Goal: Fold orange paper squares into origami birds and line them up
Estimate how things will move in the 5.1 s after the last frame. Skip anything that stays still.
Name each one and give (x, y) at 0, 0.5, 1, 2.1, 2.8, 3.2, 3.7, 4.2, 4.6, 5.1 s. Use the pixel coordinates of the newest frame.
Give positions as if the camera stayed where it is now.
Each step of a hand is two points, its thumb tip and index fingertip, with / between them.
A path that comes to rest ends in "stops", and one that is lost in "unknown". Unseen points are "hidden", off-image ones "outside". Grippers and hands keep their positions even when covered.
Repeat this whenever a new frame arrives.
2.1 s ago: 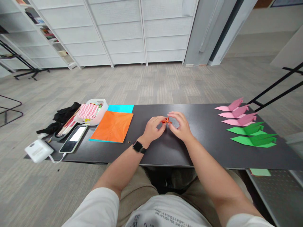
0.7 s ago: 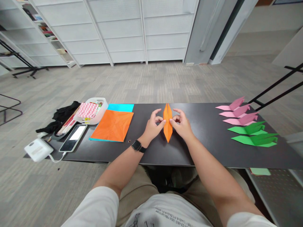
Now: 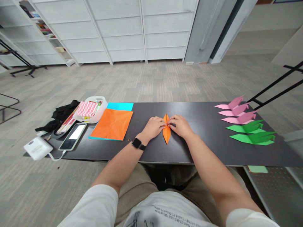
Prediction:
orange origami bird: (167, 128) (167, 128) (167, 128) (167, 129) (167, 129) (167, 129) (166, 121) (166, 119) (168, 121) (167, 125)
left hand: (165, 127)/(167, 127) (163, 129)/(167, 127) (165, 128)/(166, 127) (164, 128)/(164, 123) (164, 128)/(163, 126) (165, 127)/(164, 128) (165, 126)/(166, 120) (163, 120)/(162, 116) (165, 120)/(165, 117) (163, 119)/(163, 120)
right hand: (169, 125)/(167, 125) (174, 127)/(167, 125) (169, 127)/(168, 127) (168, 126)/(167, 122) (169, 127)/(168, 126) (170, 127)/(166, 127) (171, 119)/(169, 120) stops

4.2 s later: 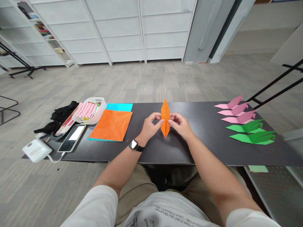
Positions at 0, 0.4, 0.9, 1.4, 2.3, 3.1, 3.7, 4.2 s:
orange origami bird: (165, 119) (168, 121) (167, 126) (166, 119) (159, 112) (167, 115) (164, 116) (167, 119)
left hand: (163, 120)/(162, 117) (165, 120)/(164, 118) (163, 120)/(163, 120) (165, 120)/(165, 120) (156, 116)/(157, 115) (164, 120)/(163, 117) (160, 118)/(160, 118) (162, 120)/(162, 120)

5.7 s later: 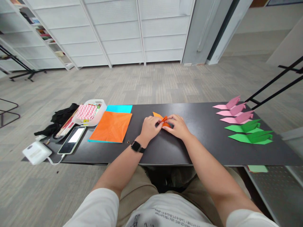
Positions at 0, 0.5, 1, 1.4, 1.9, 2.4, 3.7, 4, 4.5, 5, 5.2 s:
orange origami bird: (162, 120) (164, 125) (164, 126) (165, 130) (165, 130) (164, 130) (164, 126) stops
right hand: (163, 127)/(163, 123) (167, 122)/(167, 123) (172, 116)/(168, 117) (172, 119)/(171, 112) (172, 119)/(169, 114) (171, 119)/(170, 118) (168, 121)/(167, 119) (169, 121)/(168, 121) (170, 119)/(169, 120) (169, 120)/(168, 121) (168, 121)/(168, 119)

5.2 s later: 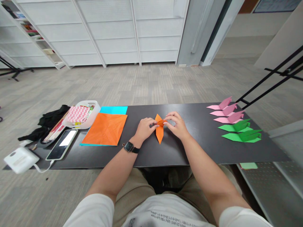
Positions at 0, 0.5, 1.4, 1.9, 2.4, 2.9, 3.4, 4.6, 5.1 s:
orange origami bird: (160, 127) (161, 128) (160, 127) (203, 104) (204, 106) (203, 106) (204, 105) stops
left hand: (158, 125)/(157, 125) (157, 128)/(156, 127) (156, 126)/(156, 125) (153, 122)/(155, 121) (153, 124)/(156, 124) (154, 124)/(156, 125) (153, 123)/(156, 124) (101, 129)/(102, 127) (53, 156)/(47, 154)
right hand: (164, 123)/(164, 120) (163, 126)/(163, 125) (163, 127)/(164, 126) (207, 107)/(206, 108) (206, 107)/(206, 109) (207, 107)/(207, 109) (209, 106)/(210, 107) (166, 118)/(167, 120) (166, 118)/(168, 120)

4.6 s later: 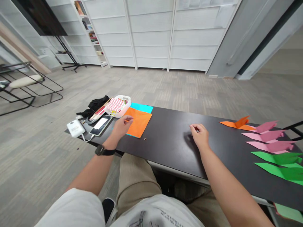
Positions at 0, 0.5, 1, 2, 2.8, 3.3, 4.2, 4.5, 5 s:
orange paper square: (137, 122) (137, 122) (137, 122) (137, 122) (134, 122) (134, 121) (177, 124) (182, 132) (183, 136)
left hand: (132, 121)/(132, 119) (94, 132)/(91, 129) (96, 133)/(93, 129) (101, 124)/(98, 122) (145, 126)/(142, 123) (144, 125)/(140, 120) (191, 126)/(186, 126) (190, 136)/(191, 134) (186, 135)/(186, 126)
right hand: (191, 125)/(191, 128) (190, 126)/(191, 128) (190, 126)/(191, 128) (190, 126)/(191, 128) (191, 125)/(191, 127) (191, 125)/(190, 128) (200, 122)/(197, 121) (207, 123)/(206, 120) (190, 129)/(188, 125)

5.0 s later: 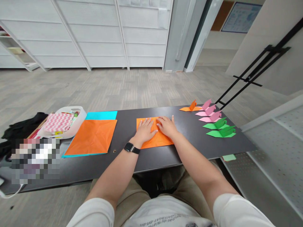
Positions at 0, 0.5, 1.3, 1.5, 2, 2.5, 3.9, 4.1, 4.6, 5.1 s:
orange paper square: (154, 132) (154, 132) (153, 131) (152, 129) (153, 126) (152, 122) (153, 121) (153, 123) (154, 123) (150, 124)
left hand: (157, 130)/(154, 121) (151, 133)/(146, 121) (155, 136)/(152, 123) (153, 132)/(151, 121) (152, 140)/(153, 135) (151, 134)/(152, 133) (139, 129)/(142, 129) (140, 130)/(142, 131) (140, 126)/(136, 131) (150, 127)/(152, 120)
right hand: (158, 123)/(156, 120) (158, 126)/(158, 118) (166, 120)/(166, 114) (161, 126)/(159, 123) (162, 124)/(161, 121) (169, 126)/(161, 122) (166, 127)/(162, 125) (167, 127)/(164, 127) (166, 125)/(165, 121) (163, 126)/(163, 112)

